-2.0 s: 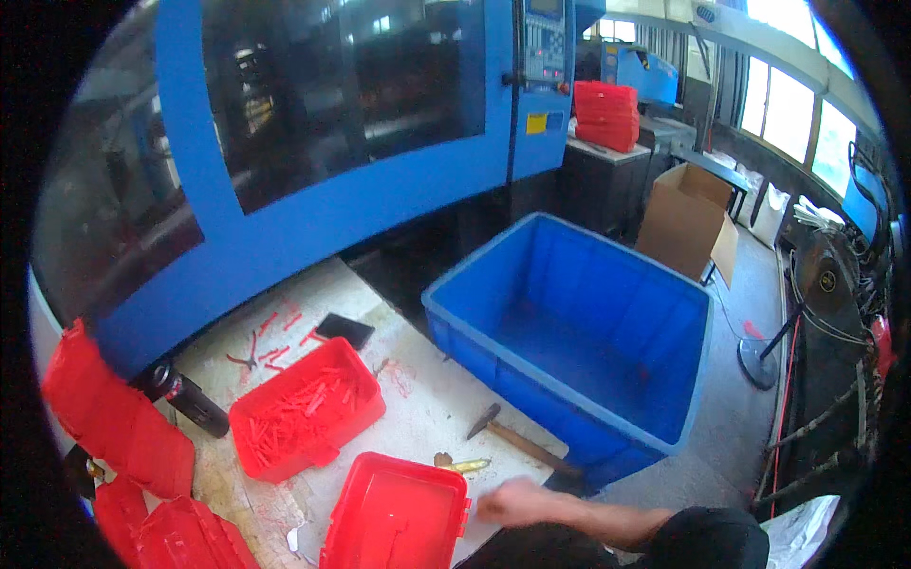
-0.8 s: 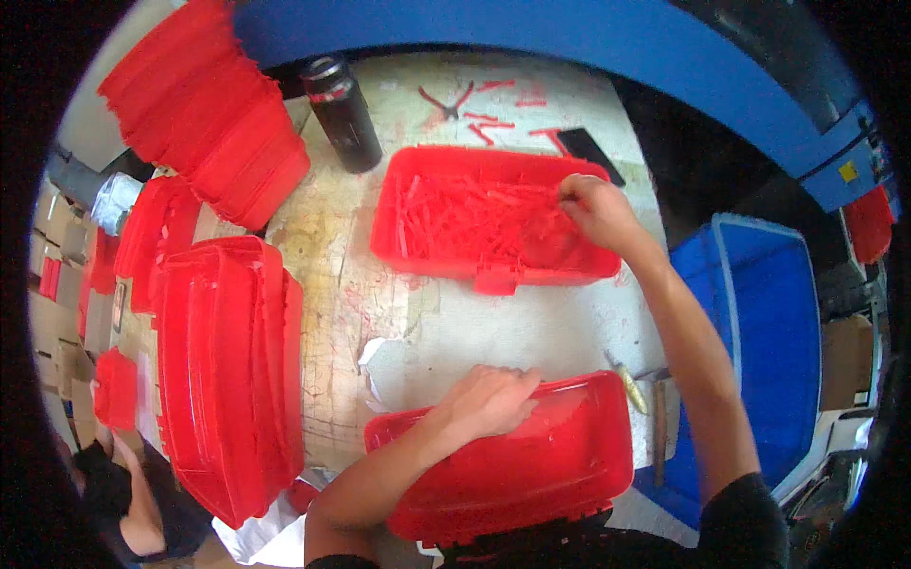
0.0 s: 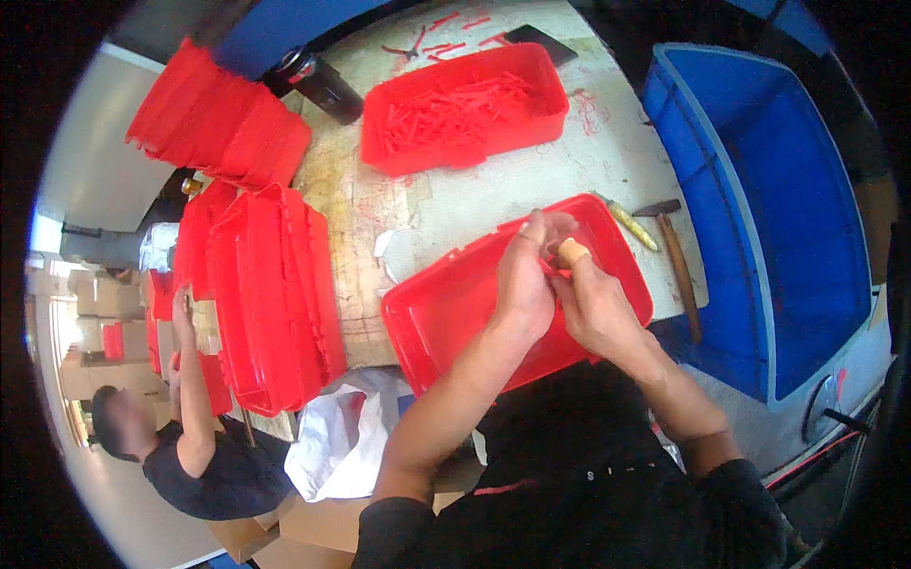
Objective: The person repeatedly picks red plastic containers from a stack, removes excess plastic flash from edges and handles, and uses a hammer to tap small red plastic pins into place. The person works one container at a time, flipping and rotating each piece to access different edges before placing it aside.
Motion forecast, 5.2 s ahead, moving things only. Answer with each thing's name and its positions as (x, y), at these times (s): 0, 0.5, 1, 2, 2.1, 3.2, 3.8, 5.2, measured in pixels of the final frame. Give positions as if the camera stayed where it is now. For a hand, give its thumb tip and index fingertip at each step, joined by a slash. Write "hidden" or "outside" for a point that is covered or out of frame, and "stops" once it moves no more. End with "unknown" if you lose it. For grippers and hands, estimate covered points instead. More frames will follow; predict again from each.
red plastic toolbox lid: (491, 302) (518, 307) (521, 320) (525, 321) (525, 321) (533, 318) (535, 328) (510, 282)
small red plastic pin: (552, 267) (540, 243) (530, 221) (523, 234) (523, 234) hidden hidden hidden
small red plastic pin: hidden hidden hidden hidden hidden (606, 222) (604, 205) (585, 148)
left hand: (532, 212)/(560, 211) (568, 208)/(564, 196) (506, 228)/(494, 214) (515, 245)/(499, 233) (515, 246)/(499, 234) (505, 225)/(496, 221) (503, 218)/(496, 214) (382, 311)/(376, 296)
right hand: (565, 282)/(563, 258) (677, 283)/(662, 298) (538, 227)/(539, 213) (542, 243)/(538, 232) (541, 243)/(538, 232) (523, 216)/(536, 219) (532, 209)/(537, 211) (614, 170)/(597, 180)

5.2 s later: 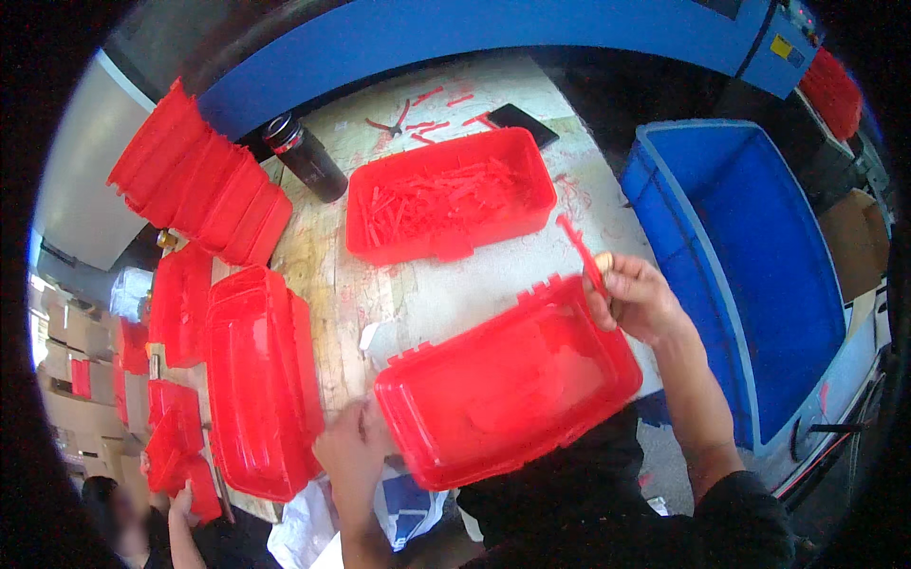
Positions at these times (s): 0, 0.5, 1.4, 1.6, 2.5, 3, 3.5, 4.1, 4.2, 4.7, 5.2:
red plastic toolbox lid: (508, 384) (521, 387) (506, 411) (506, 409) (510, 405) (507, 405) (514, 401) (492, 410) (497, 415) (453, 343) (476, 356)
yellow-handled trimming knife: (610, 308) (610, 308) (610, 308) (610, 308) (610, 308) (610, 308) (610, 308) (610, 308) (610, 308) (599, 292) (615, 342)
small red plastic pin: (582, 253) (637, 379) (508, 308) (507, 310) hidden hidden hidden hidden hidden hidden hidden
left hand: (375, 408)/(367, 393) (594, 313)/(623, 290) (498, 320)/(481, 302) (499, 320)/(481, 313) (481, 311)/(476, 306) (477, 309)/(474, 301) (477, 302)/(473, 295) (465, 266)/(481, 271) (469, 306)/(477, 295) (361, 384)/(358, 368) (498, 275)/(475, 257)
right hand: (609, 274)/(592, 284) (648, 387)/(637, 395) (519, 307)/(532, 305) (514, 305)/(530, 308) (516, 308)/(525, 307) (516, 306)/(522, 304) (513, 295)/(515, 295) (480, 310)/(477, 300) (441, 375)/(433, 364) (600, 305)/(603, 293) (620, 339)/(614, 360)

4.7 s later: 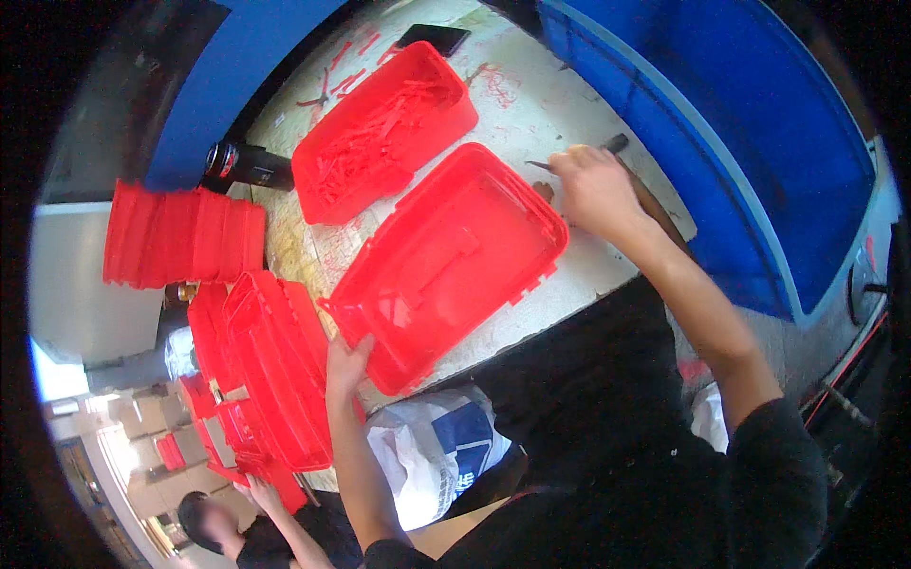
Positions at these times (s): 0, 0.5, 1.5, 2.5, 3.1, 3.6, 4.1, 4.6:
red plastic toolbox lid: (444, 267) (447, 274) (469, 290) (470, 303) (473, 303) (474, 298) (456, 314) (455, 280)
yellow-handled trimming knife: (552, 166) (589, 215) (545, 218) (544, 184) (577, 213) (621, 265) (644, 211) (593, 241)
left hand: (369, 337)/(364, 324) (441, 188)/(415, 180) (471, 201)/(450, 213) (481, 198)/(461, 201) (478, 197)/(458, 199) (472, 199)/(454, 201) (394, 230)/(377, 230) (402, 258)/(375, 245)
right hand: (560, 179)/(559, 166) (593, 211)/(595, 236) (548, 217)/(559, 239) (557, 185)/(564, 184) (590, 216)/(599, 217) (633, 275)/(638, 272) (631, 224)/(644, 233) (600, 242)/(595, 263)

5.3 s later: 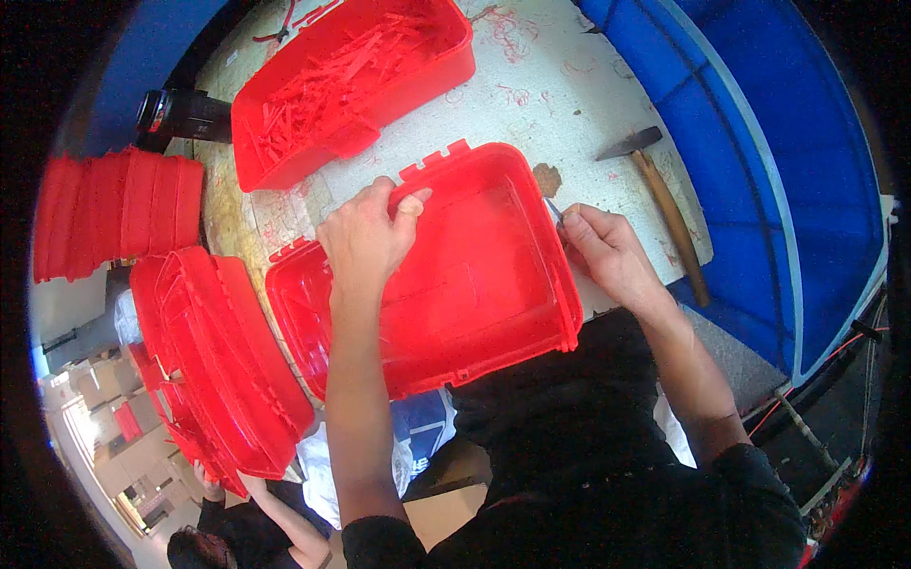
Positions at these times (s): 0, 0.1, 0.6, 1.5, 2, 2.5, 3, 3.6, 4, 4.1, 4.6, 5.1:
red plastic toolbox lid: (430, 277) (432, 276) (432, 270) (452, 266) (447, 259) (431, 249) (389, 207) (423, 209) (423, 209) (423, 209) (423, 209) (439, 200)
yellow-handled trimming knife: (558, 215) (559, 219) (606, 345) (579, 194) (605, 294) (581, 254) hidden hidden hidden hidden (598, 212) (598, 212)
red plastic toolbox handle: hidden hidden hidden hidden hidden hidden hidden hidden hidden hidden (357, 492) (396, 117)
left hand: (423, 193)/(386, 202) (424, 192)/(385, 202) (426, 189)/(388, 195) (427, 181)/(402, 185) (427, 181)/(396, 186) (419, 191)/(389, 180) (416, 270)/(378, 218) (398, 392)/(390, 389) (406, 390)/(399, 388) (402, 396)/(397, 394) (384, 487)/(375, 486) (292, 206)/(269, 198)
right hand: (565, 215)/(560, 246) (568, 224)/(564, 256) (620, 346)/(619, 344) (593, 199)/(610, 209) (622, 296)/(635, 305) (575, 259)/(591, 258) (637, 178)/(627, 142) (691, 295)/(684, 277) (586, 374)/(577, 363) (567, 386)/(558, 377) (402, 519)/(381, 486) (384, 111)/(406, 137)

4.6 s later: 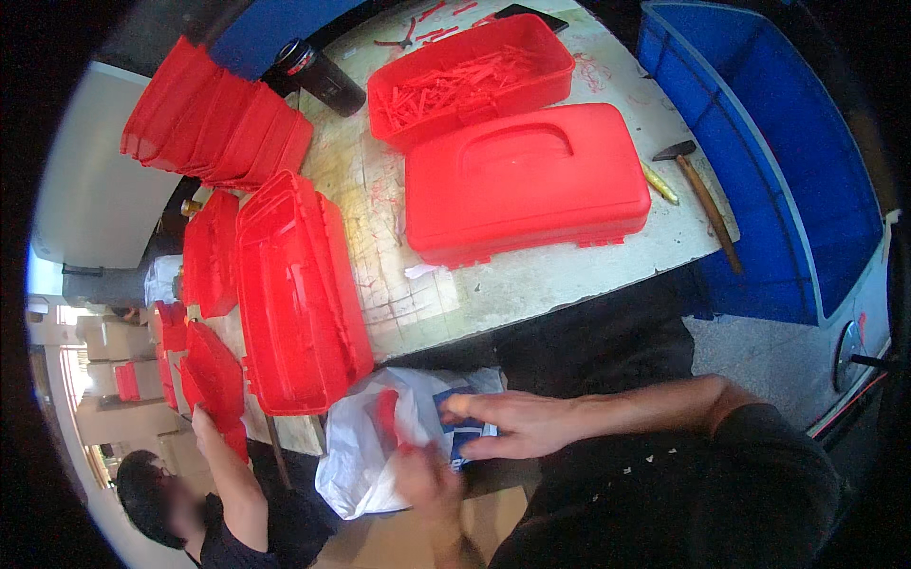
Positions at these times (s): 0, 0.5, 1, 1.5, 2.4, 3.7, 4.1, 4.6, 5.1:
red plastic toolbox lid: (524, 185) (526, 194) (564, 265) (572, 269) (561, 263) (535, 263) (556, 275) (557, 347) (531, 311)
yellow-handled trimming knife: (659, 184) (659, 184) (659, 184) hidden hidden (698, 285) (706, 339) (715, 242) (636, 280)
red plastic toolbox handle: (403, 448) (542, 91) (524, 220) (563, 237) (587, 234) (552, 245) (572, 252) (565, 380) (566, 295)
left hand: (434, 447)/(425, 443) (424, 154)/(397, 150) (480, 147)/(469, 164) (497, 148)/(495, 166) (494, 155)/(488, 165) (529, 194)/(529, 176) (544, 192)/(525, 201) (502, 335)/(501, 307) (472, 318)/(474, 299)
right hand: (468, 455)/(450, 418) (539, 84)/(544, 107) (534, 233)/(547, 231) (556, 217)/(564, 235) (582, 212)/(582, 213) (710, 288)/(711, 285) (709, 347)/(702, 331) (732, 245)/(704, 236) (654, 282)/(648, 285)

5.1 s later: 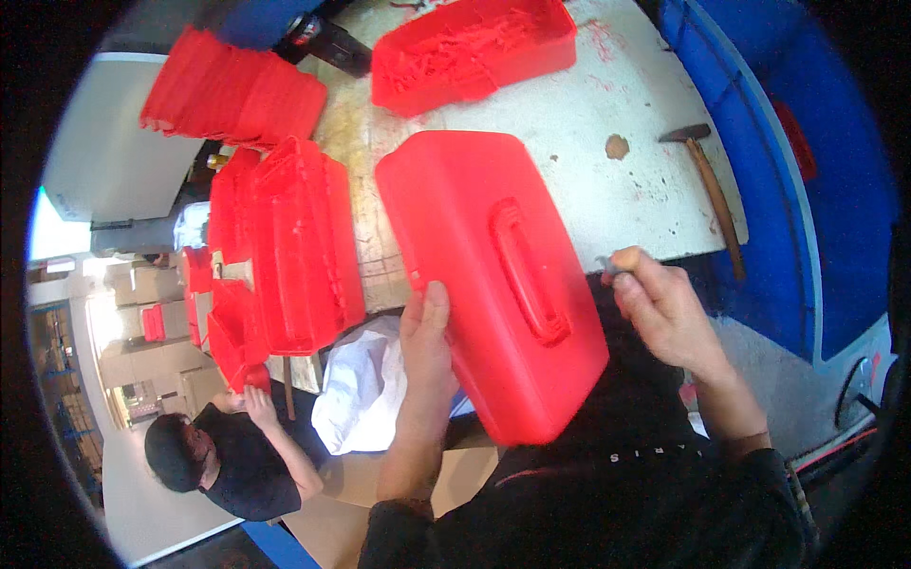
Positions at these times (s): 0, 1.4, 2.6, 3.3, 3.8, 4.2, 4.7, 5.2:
red plastic toolbox lid: (491, 284) (481, 280) (484, 281) (262, 269) (277, 255) stops
red plastic toolbox lid: (794, 139) (794, 139) (794, 139) (794, 139) (794, 139) (796, 133) outside (489, 240)
yellow-handled trimming knife: (612, 267) (579, 305) (608, 309) (601, 161) stops
red plastic toolbox handle: (531, 273) (546, 292) (549, 298) hidden hidden hidden hidden hidden
left hand: (430, 286)/(441, 266) (444, 329)/(453, 297) (454, 337)/(454, 302) (279, 239)/(258, 236) (407, 172)/(425, 167) (502, 193)/(516, 201) (375, 239)/(368, 210) (412, 245)/(393, 228)
right hand: (617, 276)/(614, 277) (580, 305)/(594, 313) (597, 319)/(607, 310) (782, 166)/(782, 155) (767, 179)/(763, 165) (788, 172)/(788, 171) unknown

